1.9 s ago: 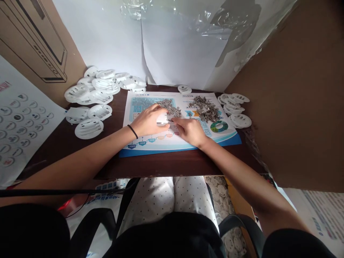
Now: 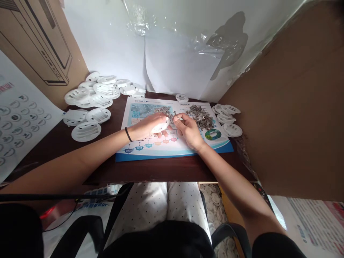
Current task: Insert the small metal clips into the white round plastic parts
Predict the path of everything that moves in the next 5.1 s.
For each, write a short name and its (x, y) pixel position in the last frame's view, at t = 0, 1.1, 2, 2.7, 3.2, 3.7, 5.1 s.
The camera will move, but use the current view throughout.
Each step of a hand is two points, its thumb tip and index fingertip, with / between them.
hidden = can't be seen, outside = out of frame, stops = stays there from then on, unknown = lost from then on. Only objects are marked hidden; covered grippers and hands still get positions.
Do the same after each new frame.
thin metal tool: (177, 117) (181, 120) (173, 127) (173, 127) (173, 127) (173, 128) (183, 118)
left hand: (168, 117)/(172, 123) (163, 112)/(172, 125) (161, 106)/(172, 123) (164, 110)/(173, 122) (167, 114)/(173, 123) (168, 114)/(173, 122) (168, 127)/(170, 122)
right hand: (172, 118)/(174, 123) (177, 117)/(177, 120) (171, 126)/(168, 130) (171, 127)/(169, 134) (171, 127)/(169, 134) (171, 127)/(169, 134) (188, 113)/(185, 118)

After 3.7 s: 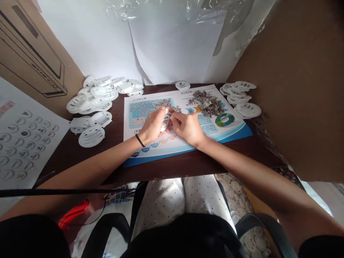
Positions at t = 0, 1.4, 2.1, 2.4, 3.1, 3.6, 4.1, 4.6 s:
thin metal tool: (176, 119) (185, 106) (182, 106) (181, 105) (180, 109) (174, 119) (183, 103) (181, 107)
left hand: (166, 104)/(176, 113) (170, 119)/(171, 113) (172, 121)/(172, 113) (172, 120)/(172, 112) (170, 120)/(172, 115) (166, 112)/(167, 107) (173, 118)/(173, 111) (171, 116)/(174, 110)
right hand: (173, 118)/(173, 127) (189, 99)/(187, 106) (189, 95)/(184, 105) (186, 98)/(183, 106) (183, 106)/(179, 111) (172, 131)/(167, 133) (193, 97)/(187, 102) (184, 106)/(182, 108)

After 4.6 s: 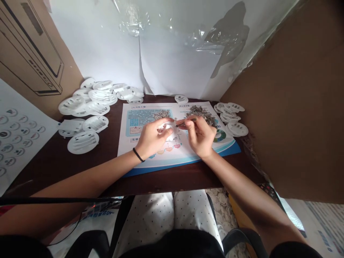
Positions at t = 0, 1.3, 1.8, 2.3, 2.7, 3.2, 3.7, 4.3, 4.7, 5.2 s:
white round plastic part: (169, 130) (171, 130) (165, 114) (171, 118) (173, 119) (174, 118) (173, 122) (170, 120) stops
left hand: (172, 129)/(175, 123) (176, 130)/(173, 120) (167, 119)/(162, 114) (167, 125)/(170, 128) (157, 119)/(169, 117) (160, 119)/(170, 109) (163, 119)/(171, 113) (155, 116)/(172, 107) (155, 116)/(172, 109) (156, 116)/(169, 114)
right hand: (187, 123)/(183, 123) (188, 118)/(184, 117) (179, 126)/(180, 130) (182, 119)/(179, 131) (180, 121)/(182, 129) (182, 120)/(184, 127) (183, 118)/(182, 128) (174, 129)/(178, 138) (175, 129)/(176, 134) (179, 127)/(177, 126)

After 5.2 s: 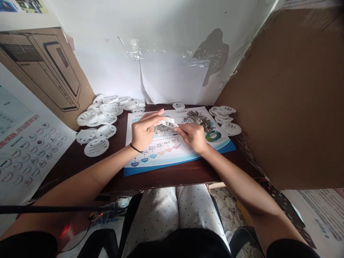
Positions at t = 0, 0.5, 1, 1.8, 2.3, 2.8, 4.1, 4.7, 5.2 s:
white round plastic part: (168, 123) (168, 127) (168, 129) (167, 130) (166, 129) (167, 130) (158, 121) (158, 126) (161, 129)
thin metal tool: hidden hidden hidden hidden hidden hidden hidden (179, 125) (174, 133)
left hand: (155, 121)/(166, 119) (155, 124)/(171, 121) (157, 125)/(166, 118) (159, 129)/(166, 123) (158, 129)/(167, 122) (159, 128)/(169, 122) (151, 112)/(159, 110) (154, 116)/(164, 114) (159, 115)/(169, 123)
right hand: (176, 129)/(174, 129) (175, 129)/(173, 129) (173, 129)/(178, 136) (177, 126)/(177, 134) (176, 128)/(175, 135) (177, 127)/(177, 135) (183, 131)/(181, 135) (180, 127)/(177, 127) (170, 133)/(168, 134)

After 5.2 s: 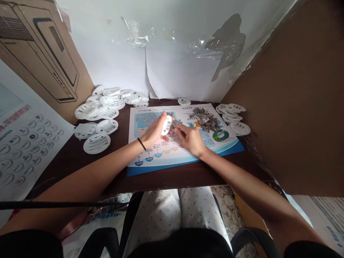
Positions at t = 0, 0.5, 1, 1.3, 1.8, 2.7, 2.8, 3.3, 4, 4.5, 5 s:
thin metal tool: (180, 130) (180, 132) (179, 132) (179, 132) (179, 132) (179, 132) (180, 133) (177, 135) (178, 135) (176, 136) (174, 137)
left hand: (166, 110)/(175, 119) (169, 113)/(177, 123) (171, 114)/(177, 123) (171, 115)/(177, 123) (171, 117)/(176, 123) (168, 117)/(175, 123) (166, 116)/(174, 123) (166, 116)/(173, 123) (169, 117)/(174, 123) stops
right hand: (176, 130)/(174, 132) (175, 131)/(175, 137) (177, 131)/(177, 139) (177, 131)/(176, 139) (176, 132)/(176, 139) (176, 131)/(175, 138) (176, 131)/(175, 138) (175, 135)/(176, 142) (175, 135)/(175, 141) (172, 136)/(174, 141) (169, 138)/(172, 140)

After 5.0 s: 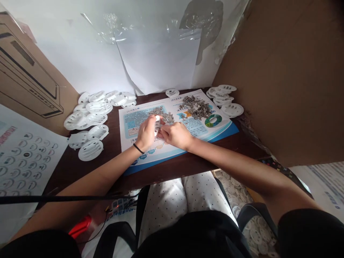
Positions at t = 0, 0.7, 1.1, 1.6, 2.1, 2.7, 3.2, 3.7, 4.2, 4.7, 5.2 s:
white round plastic part: (157, 126) (155, 124) (156, 125) (158, 126) (159, 126) (158, 126) (158, 126) (158, 126) (158, 129) (158, 120) (160, 120)
thin metal tool: (166, 131) (169, 125) (168, 124) (169, 125) (170, 125) (169, 125) (168, 125) (169, 126) (167, 127) (173, 111) (170, 112)
left hand: (154, 115)/(162, 120) (151, 110)/(161, 117) (156, 112)/(162, 118) (158, 114)/(164, 120) (158, 114)/(164, 121) (157, 114)/(164, 121) (157, 112)/(164, 122) (158, 113)/(165, 121) (158, 116)/(166, 122) (168, 127)/(155, 102) (159, 115)/(160, 109)
right hand: (160, 133)/(164, 135) (167, 126)/(165, 131) (165, 125)/(166, 130) (167, 125)/(167, 131) (166, 125)/(167, 132) (167, 125)/(167, 132) (167, 125)/(167, 132) (166, 125)/(167, 131) (164, 128)/(166, 133) (171, 112)/(171, 120) (164, 116)/(170, 122)

